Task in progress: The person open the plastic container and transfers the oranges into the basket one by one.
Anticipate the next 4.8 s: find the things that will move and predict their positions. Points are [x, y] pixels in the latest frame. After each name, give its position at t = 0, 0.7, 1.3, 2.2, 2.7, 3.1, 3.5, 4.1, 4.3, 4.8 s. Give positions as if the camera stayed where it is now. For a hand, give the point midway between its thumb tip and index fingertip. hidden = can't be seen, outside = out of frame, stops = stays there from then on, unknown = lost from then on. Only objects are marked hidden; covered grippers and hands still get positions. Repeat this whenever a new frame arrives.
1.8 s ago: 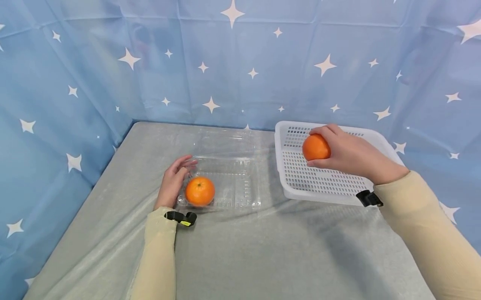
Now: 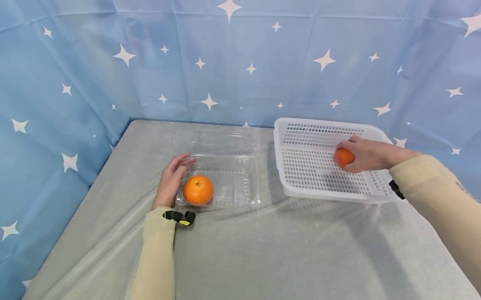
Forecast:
small orange: [346, 157] [348, 170] [344, 173] [329, 165] [326, 159] [323, 156] [320, 154] [315, 150] stops
right hand: [347, 161] [344, 172] [339, 173] [327, 167] [324, 160] [320, 158] [319, 155] [316, 150] stops

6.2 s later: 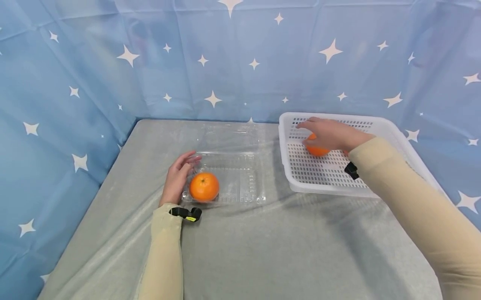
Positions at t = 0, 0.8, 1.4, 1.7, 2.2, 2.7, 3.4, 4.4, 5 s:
right hand: [304, 137] [280, 150] [268, 159] [256, 163] [236, 169] [219, 173] [204, 184] [206, 183] [210, 181]

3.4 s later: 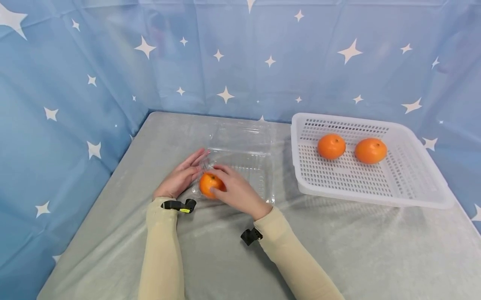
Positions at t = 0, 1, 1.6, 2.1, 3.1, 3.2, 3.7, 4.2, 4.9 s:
large round orange: [213, 184] [216, 180] [220, 178] [223, 175] [232, 171] [233, 170] [238, 169] [246, 164] [256, 159]
right hand: [214, 180] [216, 179] [220, 178] [223, 175] [233, 169] [235, 168] [239, 166] [246, 161] [257, 154]

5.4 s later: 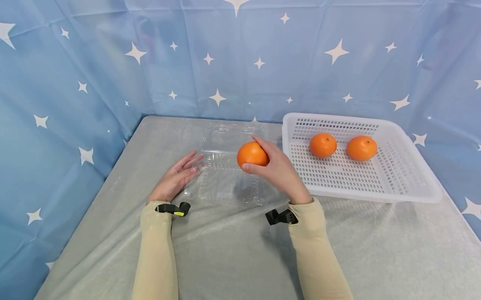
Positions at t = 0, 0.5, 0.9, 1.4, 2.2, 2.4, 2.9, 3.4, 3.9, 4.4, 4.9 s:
large round orange: [253, 157] [259, 154] [264, 153] [271, 151] [282, 149] [284, 149] [283, 149] [290, 147] [302, 147] [316, 148] [329, 150]
right hand: [253, 150] [259, 148] [264, 147] [273, 143] [285, 141] [287, 141] [287, 140] [291, 139] [304, 141] [318, 144] [329, 151]

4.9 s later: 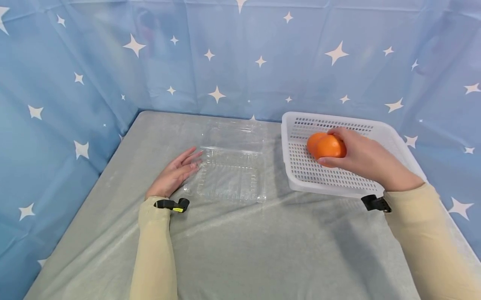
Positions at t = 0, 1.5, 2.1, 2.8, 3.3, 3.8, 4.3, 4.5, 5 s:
large round orange: [330, 149] [346, 139] [348, 138] [346, 147] [345, 151] [346, 152] [346, 154] stops
right hand: [329, 151] [344, 143] [347, 143] [344, 148] [345, 153] [344, 153] [343, 154] stops

